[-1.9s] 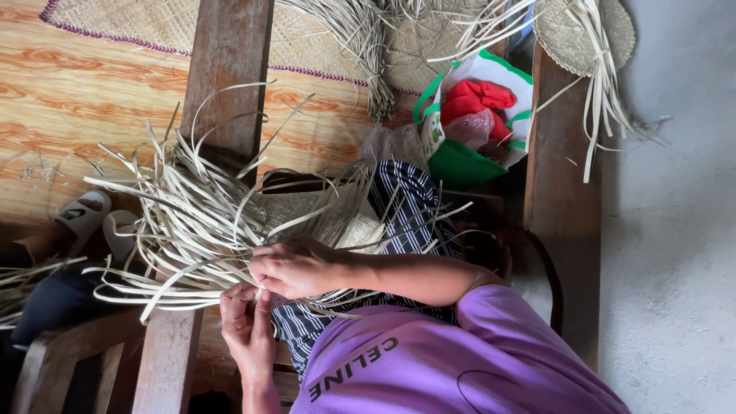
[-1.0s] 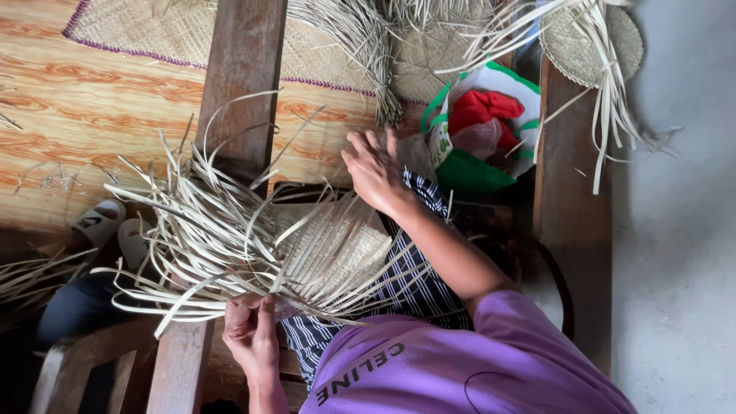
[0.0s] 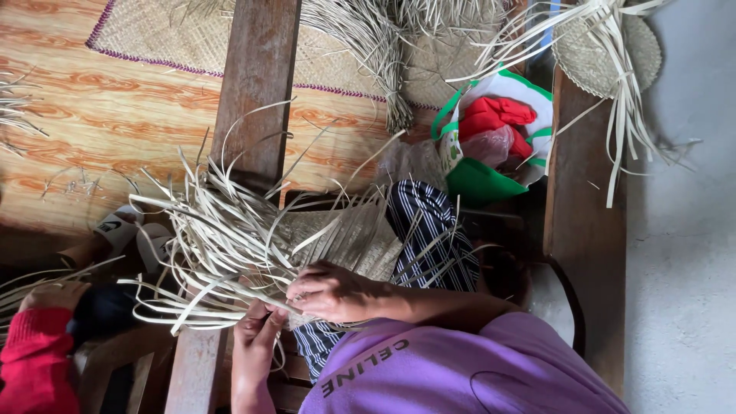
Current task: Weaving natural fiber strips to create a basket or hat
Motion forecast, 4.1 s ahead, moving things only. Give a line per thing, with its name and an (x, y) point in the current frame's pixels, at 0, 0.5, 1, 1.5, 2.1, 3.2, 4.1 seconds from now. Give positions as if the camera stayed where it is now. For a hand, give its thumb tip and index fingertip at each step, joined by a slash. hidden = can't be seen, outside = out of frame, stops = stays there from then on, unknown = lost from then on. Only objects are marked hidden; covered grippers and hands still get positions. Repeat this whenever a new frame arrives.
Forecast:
right hand: (298, 313)/(293, 308) (300, 319)/(296, 298) (298, 305)/(293, 296) (279, 328)/(275, 299) (284, 310)/(288, 310) (290, 287)/(293, 296) (290, 311)/(290, 305)

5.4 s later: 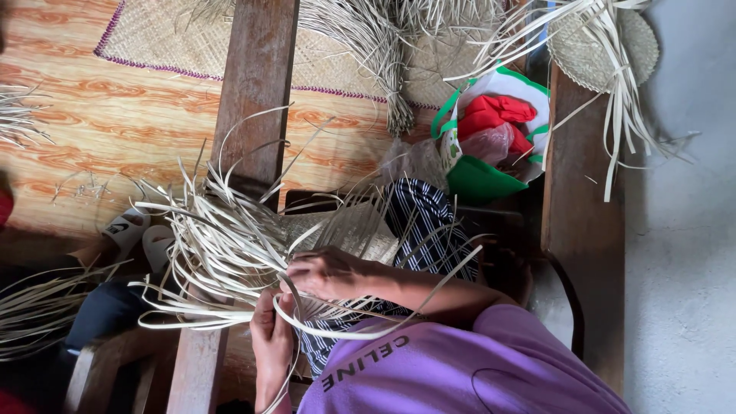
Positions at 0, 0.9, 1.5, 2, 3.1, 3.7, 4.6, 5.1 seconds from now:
partly woven straw basket with loose strips: (296, 241) (289, 243) (292, 246) (270, 267) (291, 243) (312, 237) (330, 223) (318, 224)
left hand: (287, 296)/(293, 306) (286, 299)/(289, 300) (282, 288)/(292, 300) (285, 294)/(292, 292) (289, 295)/(294, 306) (293, 284)/(302, 285) (323, 261)/(326, 255) (302, 241)/(314, 253)
right hand: (301, 283)/(299, 286) (281, 283)/(276, 275) (286, 291)/(287, 289) (299, 286)/(290, 281) (280, 284)/(280, 280) (295, 282)/(287, 277) (334, 282)/(327, 275) (304, 270)/(296, 252)

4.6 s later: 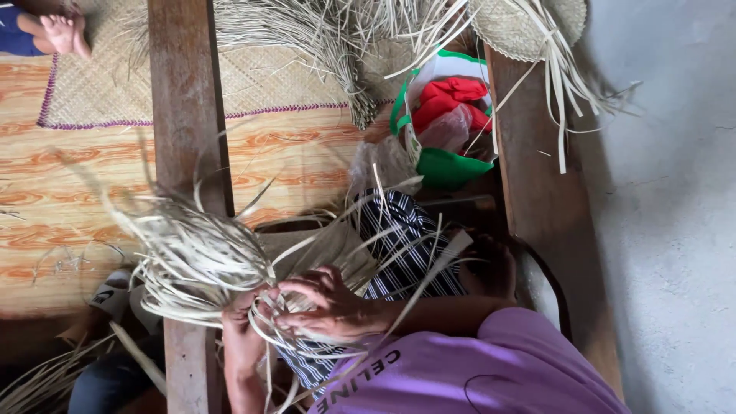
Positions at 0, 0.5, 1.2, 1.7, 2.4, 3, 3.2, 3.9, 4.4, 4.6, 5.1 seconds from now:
partly woven straw basket with loose strips: (276, 262) (265, 265) (255, 273) (249, 283) (244, 309) (244, 301) (239, 305) (241, 307) (240, 297) (228, 331) (234, 325)
left hand: (275, 303)/(278, 295) (248, 288)/(267, 296) (237, 279)/(249, 291) (233, 282)/(253, 292) (252, 288)/(248, 318) (260, 301)/(256, 313) (253, 304)/(257, 320) (252, 317)/(239, 318) (248, 294)/(248, 297) (253, 290)/(250, 290) (196, 383)/(181, 386)
right hand: (295, 320)/(280, 319) (265, 313)/(248, 300) (248, 322)/(238, 286) (249, 334)/(246, 307) (271, 186)/(256, 161) (264, 357)/(249, 365) (260, 302)/(251, 304) (250, 318)/(242, 311) (236, 327)/(238, 324) (141, 346)/(149, 349) (336, 234)/(332, 218)

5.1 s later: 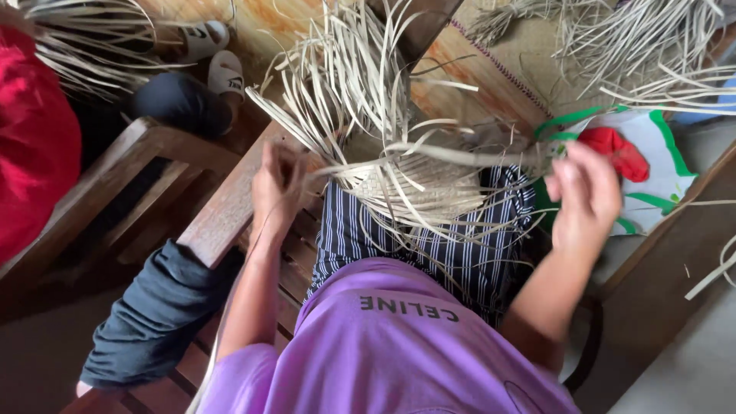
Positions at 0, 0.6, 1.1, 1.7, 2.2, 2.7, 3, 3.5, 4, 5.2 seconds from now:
partly woven straw basket with loose strips: (391, 155) (400, 144) (408, 139) (396, 145) (409, 145) (397, 151) (380, 153) (372, 164) (366, 168) (360, 173)
left hand: (308, 168)/(296, 159) (374, 121)/(369, 85) (403, 149)/(378, 143) (409, 162)/(403, 159) (401, 163)/(395, 165) (371, 158)/(371, 156) (360, 171)/(357, 169) (353, 188)/(345, 206) (356, 208)/(354, 206) (348, 204)/(343, 205)
right hand: (558, 167)/(564, 152) (545, 287)/(547, 292) (555, 267)/(549, 268) (409, 152)/(411, 150) (413, 130)/(413, 137) (457, 244)/(459, 231) (401, 167)/(398, 162) (363, 210)/(358, 214) (371, 197)/(364, 197) (369, 185)/(369, 183)

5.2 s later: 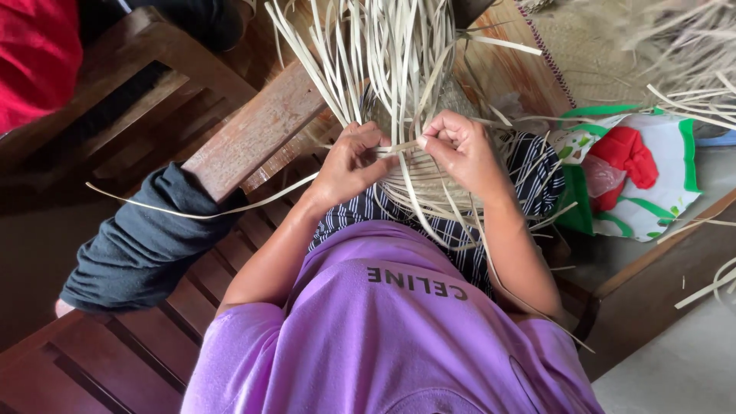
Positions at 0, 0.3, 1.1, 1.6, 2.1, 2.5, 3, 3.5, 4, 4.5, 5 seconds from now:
partly woven straw basket with loose strips: (414, 129) (417, 131) (409, 135) (408, 133) (409, 134) (412, 131) (421, 130) (423, 131) (421, 134) (427, 130) (431, 139)
left hand: (395, 161)/(388, 161) (388, 148)/(382, 160) (388, 147)/(380, 162) (396, 149)/(388, 160) (394, 147)/(368, 160) (392, 141)/(383, 161) (401, 152)/(401, 157) (403, 158)/(398, 161) (405, 151)/(393, 162) (399, 149)/(392, 161) (406, 155)/(397, 167)
right hand: (419, 145)/(420, 143) (432, 139)/(432, 137) (409, 145)/(408, 143) (386, 128)/(393, 127) (392, 120)/(395, 125) (392, 164)/(392, 167) (410, 162)/(402, 155) (398, 121)/(398, 123) (406, 124)/(402, 123) (404, 141)/(405, 151) (400, 190)/(411, 179)

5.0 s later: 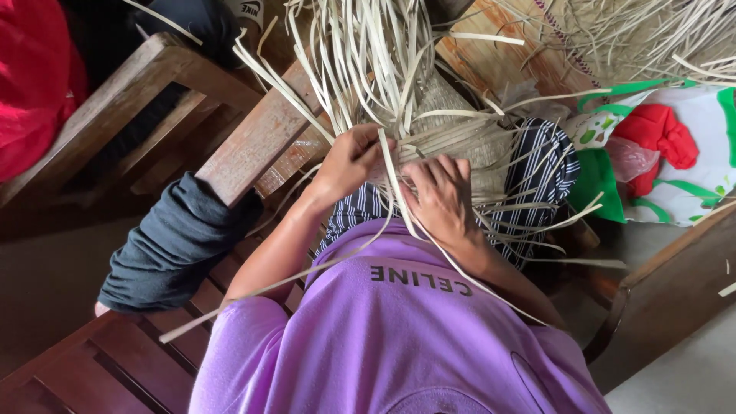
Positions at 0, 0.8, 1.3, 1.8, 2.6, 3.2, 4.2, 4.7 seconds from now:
partly woven straw basket with loose strips: (420, 129) (412, 130) (412, 128) (413, 121) (424, 123) (413, 127) (433, 120) (439, 121)
left hand: (395, 146)/(387, 159) (400, 152)/(383, 165) (403, 146)/(399, 157) (389, 141)/(396, 153) (406, 148)/(405, 156) (412, 162)/(398, 165) (418, 152)/(409, 161) (420, 147)/(424, 161)
right hand: (395, 182)/(404, 171) (377, 98)/(392, 99) (409, 115)/(416, 120) (401, 133)/(397, 132) (427, 169)/(415, 155) (400, 99)/(405, 111) (396, 113)/(400, 114) (406, 182)/(402, 177)

